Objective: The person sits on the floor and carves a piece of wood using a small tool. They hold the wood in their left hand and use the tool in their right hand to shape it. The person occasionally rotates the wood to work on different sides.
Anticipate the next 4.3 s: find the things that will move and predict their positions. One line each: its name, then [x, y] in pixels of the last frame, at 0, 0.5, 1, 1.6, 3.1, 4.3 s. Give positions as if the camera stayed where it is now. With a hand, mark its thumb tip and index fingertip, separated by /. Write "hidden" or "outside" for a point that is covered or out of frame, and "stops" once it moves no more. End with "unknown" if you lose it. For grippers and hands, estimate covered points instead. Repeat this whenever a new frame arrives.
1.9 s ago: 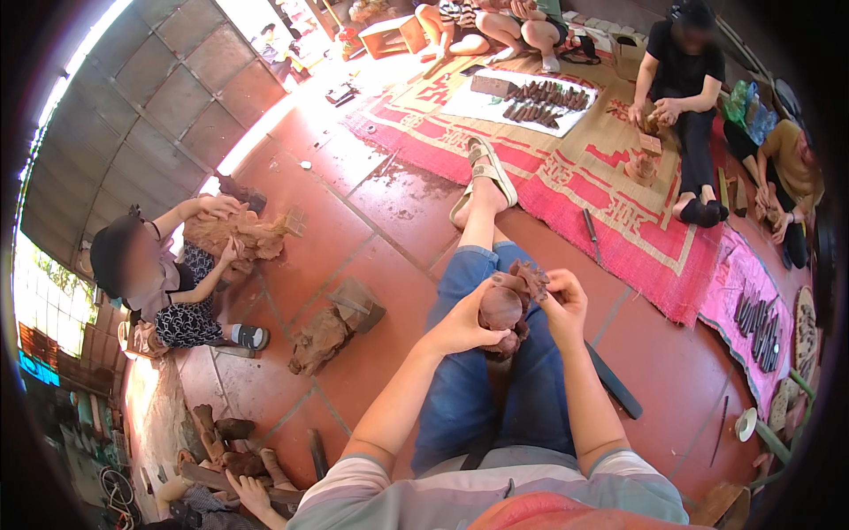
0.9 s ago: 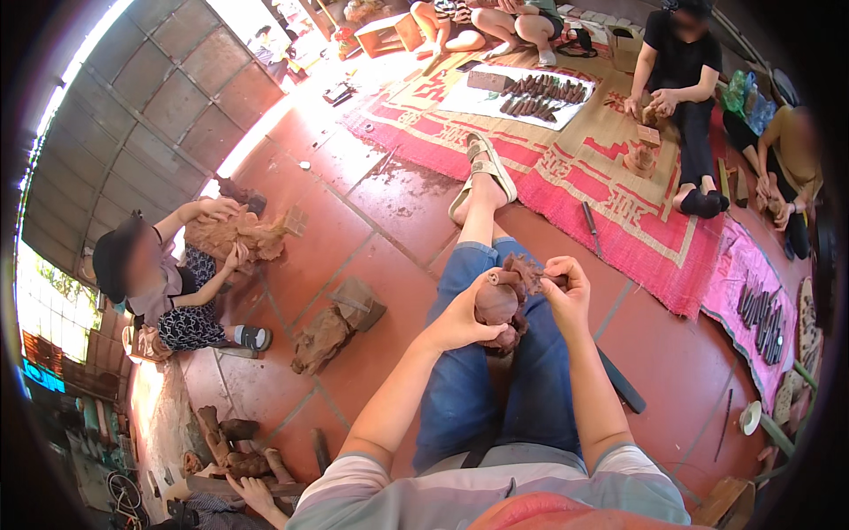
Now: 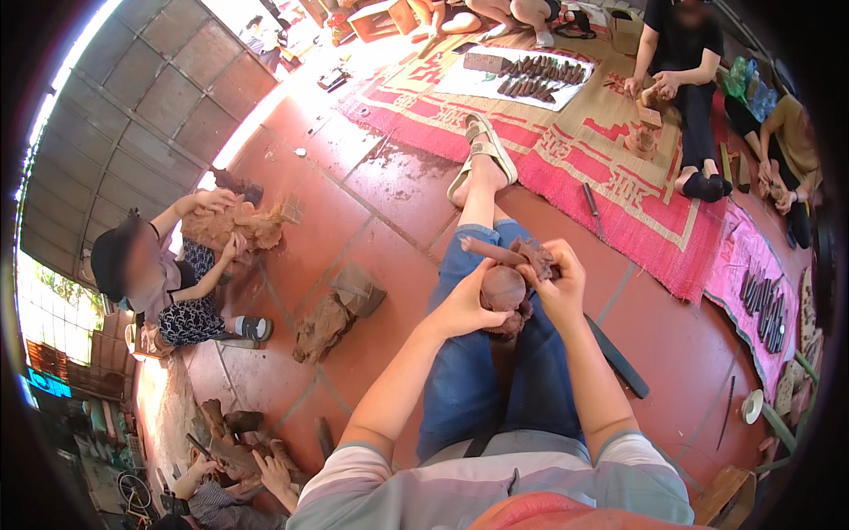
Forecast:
rolled brown sandpaper: [499, 253] [495, 258] [550, 254] [547, 254] [514, 254] [532, 245]
right hand: [532, 266]/[546, 267] [533, 269]/[545, 267] [567, 263]/[575, 264] [552, 258]/[555, 251] [546, 265]/[553, 261] [586, 230]/[589, 225]

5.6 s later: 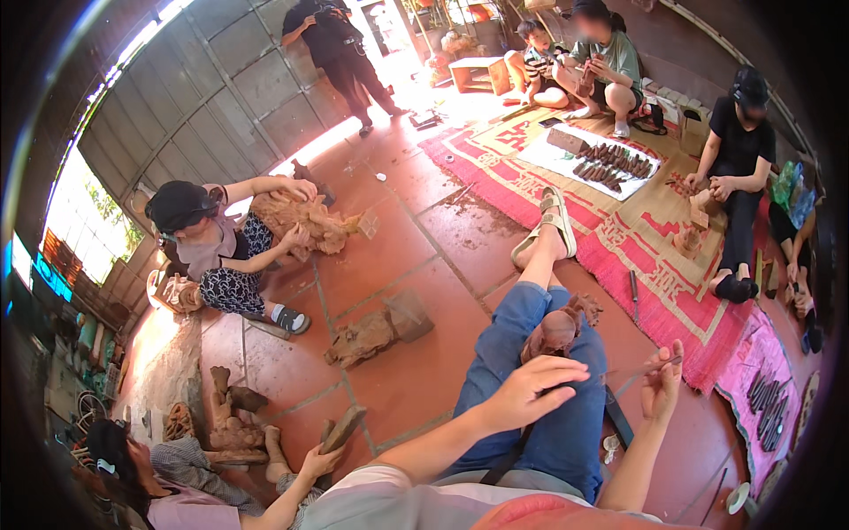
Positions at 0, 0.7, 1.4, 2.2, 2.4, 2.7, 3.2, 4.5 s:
rolled brown sandpaper: [642, 368] [624, 377] [566, 398] [559, 409] [558, 402] [558, 411] [566, 420] [550, 440]
left hand: [569, 393]/[584, 374] [590, 398]/[592, 361] [557, 400]/[578, 370] [561, 403]/[554, 389] [558, 406]/[560, 381] [560, 412]/[564, 398] [567, 419]/[571, 403] [544, 431]/[549, 411]
right hand: [663, 365]/[671, 342] [624, 377]/[625, 359] [572, 399]/[561, 406] [566, 414]/[568, 397] [569, 408]/[568, 398] [568, 416]/[568, 403] [577, 423]/[577, 408] [564, 435]/[562, 423]

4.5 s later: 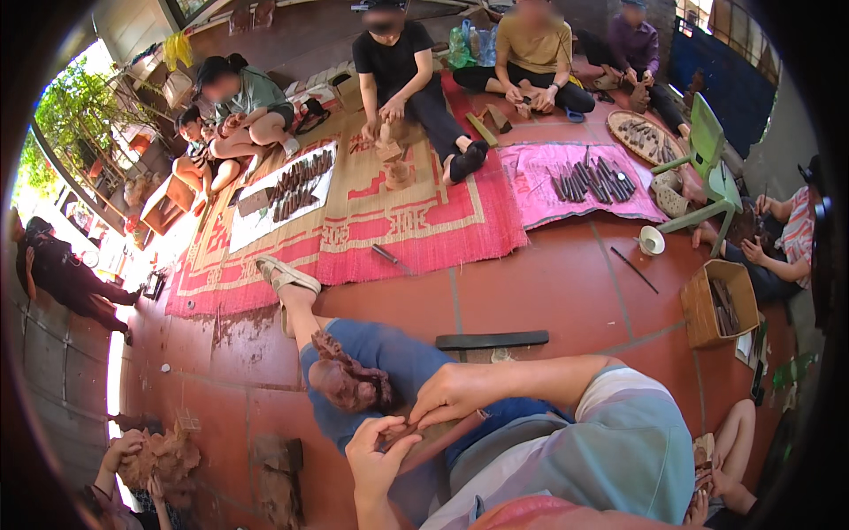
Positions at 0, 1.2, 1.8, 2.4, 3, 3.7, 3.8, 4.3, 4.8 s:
rolled brown sandpaper: [427, 437] [434, 444] [443, 444] [442, 442] [444, 439] [441, 442] [440, 432] [434, 440] [419, 413]
left hand: [418, 436]/[401, 423] [415, 444]/[408, 436] [414, 442]/[413, 444] [422, 445]/[416, 436] [415, 436]/[414, 430] [411, 440]/[412, 436] [417, 431]/[418, 425] [400, 438]/[399, 434] [383, 417]/[382, 410]
right hand: [428, 427]/[416, 422] [428, 438]/[423, 435] [432, 434]/[433, 431] [434, 436]/[433, 431] [439, 432]/[436, 425] [451, 431]/[437, 425] [457, 417]/[442, 413] [707, 172]/[745, 306] [416, 378]/[406, 373]

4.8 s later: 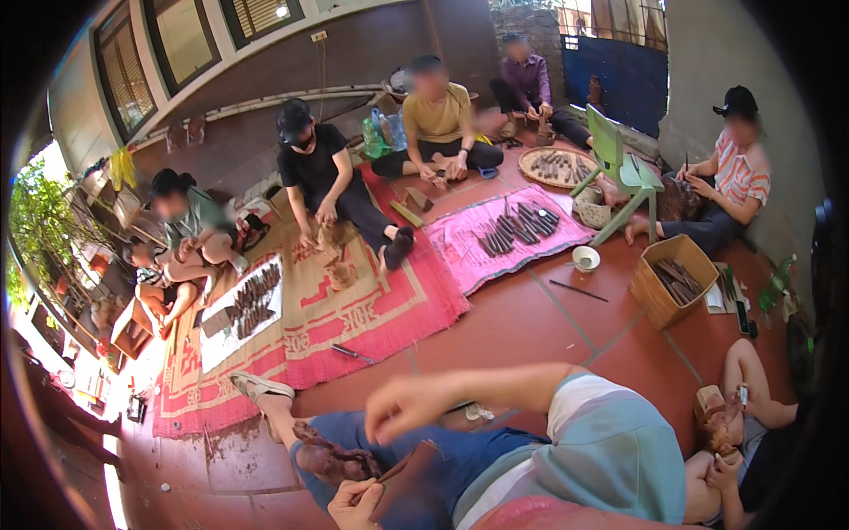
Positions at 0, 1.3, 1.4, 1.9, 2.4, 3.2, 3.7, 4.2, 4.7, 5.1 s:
rolled brown sandpaper: [405, 474] [385, 487] [384, 488] [385, 475] [384, 464] [394, 471] [417, 487] stops
left hand: [374, 485]/[371, 480] [361, 485]/[357, 482] [362, 483]/[356, 480] [363, 481]/[357, 482] [358, 476]/[354, 476] [369, 480]/[362, 477] [385, 487]/[374, 486] [391, 485]/[382, 480] [398, 494]/[387, 488] [401, 492]/[391, 487]
right hand: [385, 441]/[376, 440] [413, 491]/[399, 476] [413, 491]/[407, 478] [409, 477]/[406, 478] [414, 467]/[405, 466] [431, 479]/[418, 482] [419, 479]/[416, 478] [406, 478]/[394, 472] [415, 481]/[401, 479] [416, 472]/[406, 472]

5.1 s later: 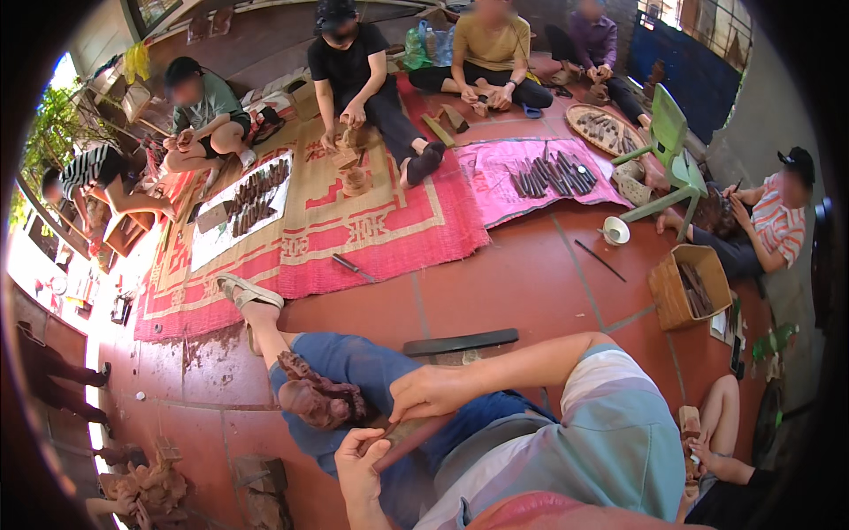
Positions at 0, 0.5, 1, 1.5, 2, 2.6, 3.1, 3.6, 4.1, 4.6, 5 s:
rolled brown sandpaper: [409, 436] [416, 440] [416, 445] [413, 432] [412, 434] [385, 422] [401, 426] [405, 427] [417, 459] [428, 454] [420, 457]
left hand: [387, 440]/[378, 433] [397, 437]/[389, 430] [396, 445]/[388, 440] [398, 439]/[382, 433] [402, 442]/[384, 430] [394, 417]/[382, 404] [393, 429]/[354, 412] [402, 445]/[359, 418] [394, 468]/[388, 453] [399, 457]/[389, 451] [398, 460]/[391, 451]
right hand: [409, 422]/[399, 420] [416, 429]/[404, 424] [411, 435]/[406, 431] [426, 435]/[413, 424] [419, 427]/[406, 423] [407, 414]/[396, 406] [413, 419]/[400, 412] [420, 410]/[407, 404] [424, 450]/[409, 448] stops

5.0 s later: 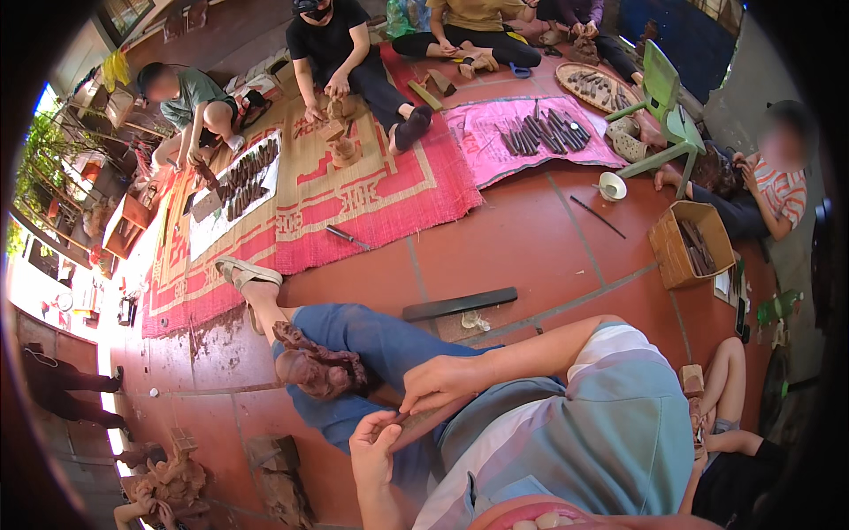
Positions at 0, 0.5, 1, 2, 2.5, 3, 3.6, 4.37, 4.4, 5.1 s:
rolled brown sandpaper: [419, 423] [419, 421] [412, 416] [414, 420] [421, 409] [419, 404] [400, 394] [388, 402] [387, 401] [375, 404]
left hand: [398, 427]/[390, 418] [404, 427]/[393, 414] [392, 419]/[395, 410] [412, 430]/[400, 413] [404, 414]/[403, 406] [411, 411]/[409, 403] [382, 396]/[380, 386] [401, 404]/[387, 394] [401, 402]/[387, 393] [382, 407]/[362, 395]
right hand: [420, 414]/[407, 412] [423, 411]/[410, 410] [419, 410]/[412, 408] [425, 411]/[411, 412] [423, 406]/[408, 407] [425, 397]/[414, 391] [416, 389]/[401, 386] [415, 400]/[403, 393] [414, 399]/[403, 393] [404, 401]/[377, 388]

